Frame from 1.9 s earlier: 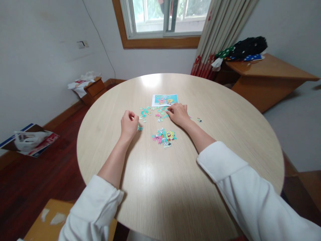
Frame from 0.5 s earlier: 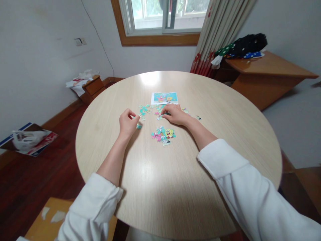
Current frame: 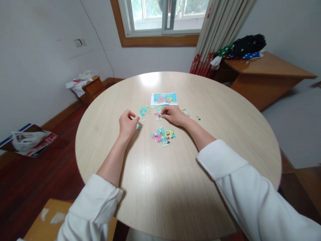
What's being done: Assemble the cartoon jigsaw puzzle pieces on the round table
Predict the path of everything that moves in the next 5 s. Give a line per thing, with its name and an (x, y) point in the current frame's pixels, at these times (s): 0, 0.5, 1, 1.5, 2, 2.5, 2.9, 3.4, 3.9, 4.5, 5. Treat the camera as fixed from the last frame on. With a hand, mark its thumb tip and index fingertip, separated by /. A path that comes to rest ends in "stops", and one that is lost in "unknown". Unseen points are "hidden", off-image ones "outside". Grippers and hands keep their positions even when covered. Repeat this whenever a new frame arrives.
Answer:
pink and turquoise jigsaw piece: (160, 115) (150, 119) (151, 119) (151, 120) (152, 120) (152, 121) (153, 122) (153, 124) (155, 126) (155, 127) (155, 123)
left hand: (137, 118)/(135, 119) (148, 116)/(147, 116) (153, 119)/(148, 119) (154, 120)/(149, 119) (154, 120)/(149, 119) (153, 121)/(150, 122) (153, 122)/(150, 123) (152, 120)/(148, 122) (150, 118)/(145, 120) stops
right hand: (162, 117)/(162, 116) (151, 117)/(150, 118) (151, 119)/(151, 117) (152, 118)/(151, 116) (151, 118)/(151, 115) (152, 120)/(151, 117) (151, 119)/(151, 118) (151, 123)/(152, 122) (153, 125)/(153, 124) (153, 125)/(153, 124) (154, 120)/(154, 120)

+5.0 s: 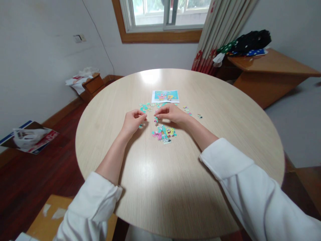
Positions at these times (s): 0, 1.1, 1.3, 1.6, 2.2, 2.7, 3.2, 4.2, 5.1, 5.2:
pink and turquoise jigsaw piece: (156, 120) (156, 125) (156, 125) (156, 126) (156, 129) stops
left hand: (148, 115)/(145, 117) (147, 115)/(145, 117) (147, 115)/(144, 117) (147, 115)/(144, 117) (146, 115)/(144, 117) (147, 115)/(144, 116) (147, 115)/(144, 117) (147, 115)/(144, 117) (141, 113)/(140, 115) (139, 112)/(138, 114)
right hand: (154, 118)/(155, 117) (154, 123)/(153, 123) (154, 123)/(154, 123) (154, 125)/(154, 124) (155, 128)/(153, 126) (155, 129)/(154, 128) (155, 130)/(154, 129) (155, 130)/(153, 127) (157, 117)/(160, 115) (159, 113)/(162, 111)

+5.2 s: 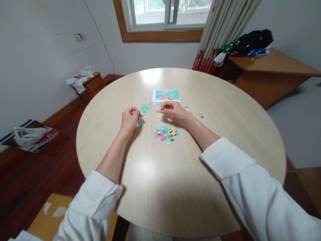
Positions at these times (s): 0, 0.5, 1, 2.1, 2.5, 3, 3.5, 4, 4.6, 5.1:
pale blue and white jigsaw piece: (160, 116) (160, 116) (160, 116) (160, 116) (161, 115) (162, 110) (161, 110) stops
left hand: (139, 111)/(139, 113) (135, 106)/(134, 110) (134, 111)/(132, 111) (132, 111)/(130, 111) (134, 111)/(133, 112) (138, 111)/(136, 112) stops
right hand: (160, 112)/(163, 110) (166, 109)/(164, 109) (165, 114)/(162, 115) (159, 118)/(161, 116) (160, 116)/(161, 115) (159, 109)/(158, 110) (160, 109)/(157, 108) (161, 113)/(156, 108) stops

